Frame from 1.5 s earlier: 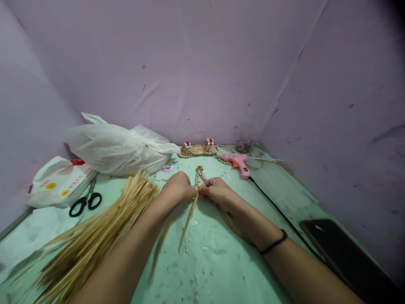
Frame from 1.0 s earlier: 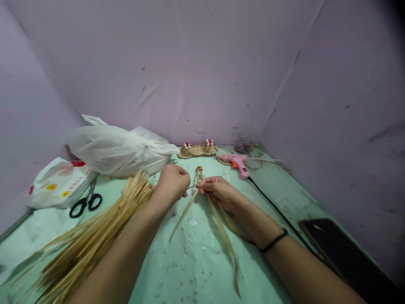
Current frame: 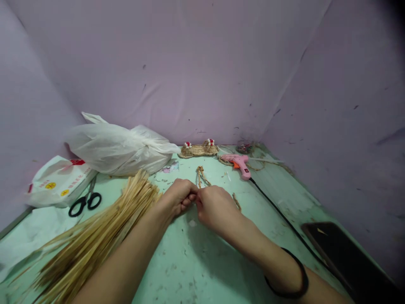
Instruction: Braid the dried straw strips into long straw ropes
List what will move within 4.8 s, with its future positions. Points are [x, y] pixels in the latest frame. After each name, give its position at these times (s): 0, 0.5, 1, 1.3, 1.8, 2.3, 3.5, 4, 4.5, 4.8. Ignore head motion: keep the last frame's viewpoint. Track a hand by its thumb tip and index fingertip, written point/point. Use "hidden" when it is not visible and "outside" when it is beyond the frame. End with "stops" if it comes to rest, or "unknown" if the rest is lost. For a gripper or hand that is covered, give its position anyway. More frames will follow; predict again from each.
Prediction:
braided straw rope: [197, 186] [198, 187] [197, 180] [196, 189] [196, 190] [198, 189] [195, 249] [195, 226] [196, 205] [196, 193]
single dried straw strip: hidden hidden hidden hidden hidden hidden hidden [138, 234] [157, 202] [249, 203]
left hand: [196, 195]/[192, 195] [196, 197]/[194, 197] [198, 205]/[199, 205] [194, 190]/[194, 196] [196, 198]/[195, 199] [195, 199]/[193, 200] [206, 205]/[203, 195] unknown
right hand: [201, 209]/[199, 208] [198, 195]/[200, 196] [201, 197]/[200, 195] [200, 197]/[199, 197] [200, 198]/[198, 198] [200, 212]/[197, 211] [168, 189]/[171, 194] [153, 210]/[155, 215] [161, 171]/[166, 169] [231, 168]/[227, 162]

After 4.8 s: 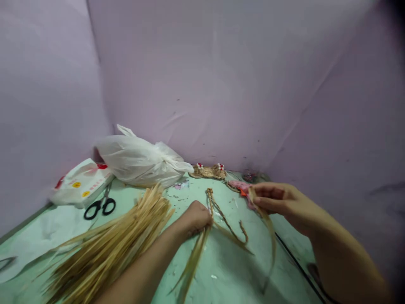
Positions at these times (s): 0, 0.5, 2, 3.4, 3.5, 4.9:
single dried straw strip: [270, 232] [254, 251] [256, 254] hidden hidden hidden
right hand: [255, 196]/[248, 190] [228, 221]/[224, 224] [222, 226]/[222, 224] [218, 223]/[219, 224] [218, 224]/[219, 225] [220, 222]/[216, 223]

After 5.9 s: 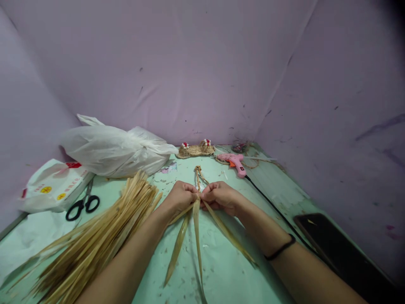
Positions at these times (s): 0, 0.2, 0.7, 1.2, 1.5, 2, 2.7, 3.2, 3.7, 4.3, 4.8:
left hand: [199, 198]/[201, 200] [203, 197]/[203, 203] [195, 200]/[192, 204] [203, 196]/[203, 202] [202, 197]/[205, 201] [200, 204]/[202, 205] [199, 202]/[199, 202] [199, 205]/[201, 206] [198, 208]/[194, 211] [194, 193]/[197, 191] [200, 205]/[198, 208]
right hand: [200, 197]/[203, 196] [200, 198]/[203, 199] [203, 199]/[201, 198] [204, 199]/[203, 199] [203, 197]/[203, 201] [208, 203]/[206, 203] [211, 186]/[212, 195] [204, 203]/[206, 207] [203, 204]/[202, 205] [204, 199]/[205, 200] [204, 204]/[202, 204]

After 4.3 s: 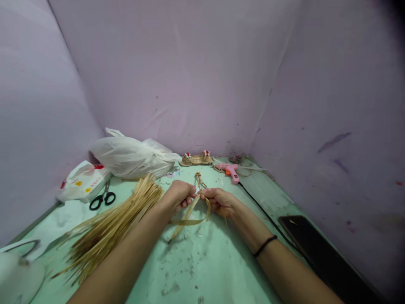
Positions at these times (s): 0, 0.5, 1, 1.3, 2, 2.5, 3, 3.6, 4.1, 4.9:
left hand: [193, 191]/[196, 190] [198, 203]/[196, 204] [197, 202]/[196, 202] [198, 201]/[194, 202] [194, 204]/[191, 206] [198, 197]/[196, 202] [198, 203]/[198, 206] stops
right hand: [201, 196]/[202, 197] [202, 203]/[200, 203] [198, 207]/[199, 210] [203, 195]/[205, 199] [200, 203]/[199, 206] [200, 200]/[199, 202] [201, 205]/[197, 206] [203, 209]/[202, 212] [205, 195]/[202, 197] [201, 199]/[200, 199]

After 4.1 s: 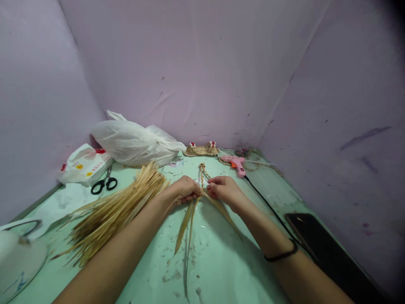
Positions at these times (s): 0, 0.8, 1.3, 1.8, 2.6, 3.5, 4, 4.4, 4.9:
left hand: [202, 194]/[200, 195] [201, 193]/[200, 196] [194, 196]/[194, 198] [214, 210]/[215, 207] [201, 198]/[201, 199] [198, 196]/[196, 198] [197, 200]/[196, 201] [219, 219]/[221, 216] [202, 198]/[206, 199]
right hand: [210, 186]/[207, 188] [205, 190]/[205, 190] [203, 195]/[204, 197] [207, 197]/[207, 195] [206, 198]/[204, 197] [205, 193]/[203, 195] [203, 200]/[202, 201] [206, 200]/[205, 198] [206, 198]/[208, 200]

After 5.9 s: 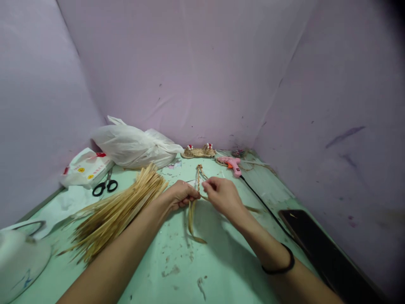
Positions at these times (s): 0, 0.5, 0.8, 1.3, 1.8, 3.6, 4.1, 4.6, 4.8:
left hand: [197, 197]/[194, 197] [195, 201]/[192, 203] [205, 210]/[205, 207] [200, 199]/[201, 202] unknown
right hand: [203, 188]/[204, 194] [201, 201]/[202, 203] [203, 201]/[202, 200] [200, 200]/[201, 199] [206, 205]/[205, 208] [202, 203]/[200, 202] [202, 204]/[199, 204] [209, 205]/[206, 205] [204, 213]/[202, 211]

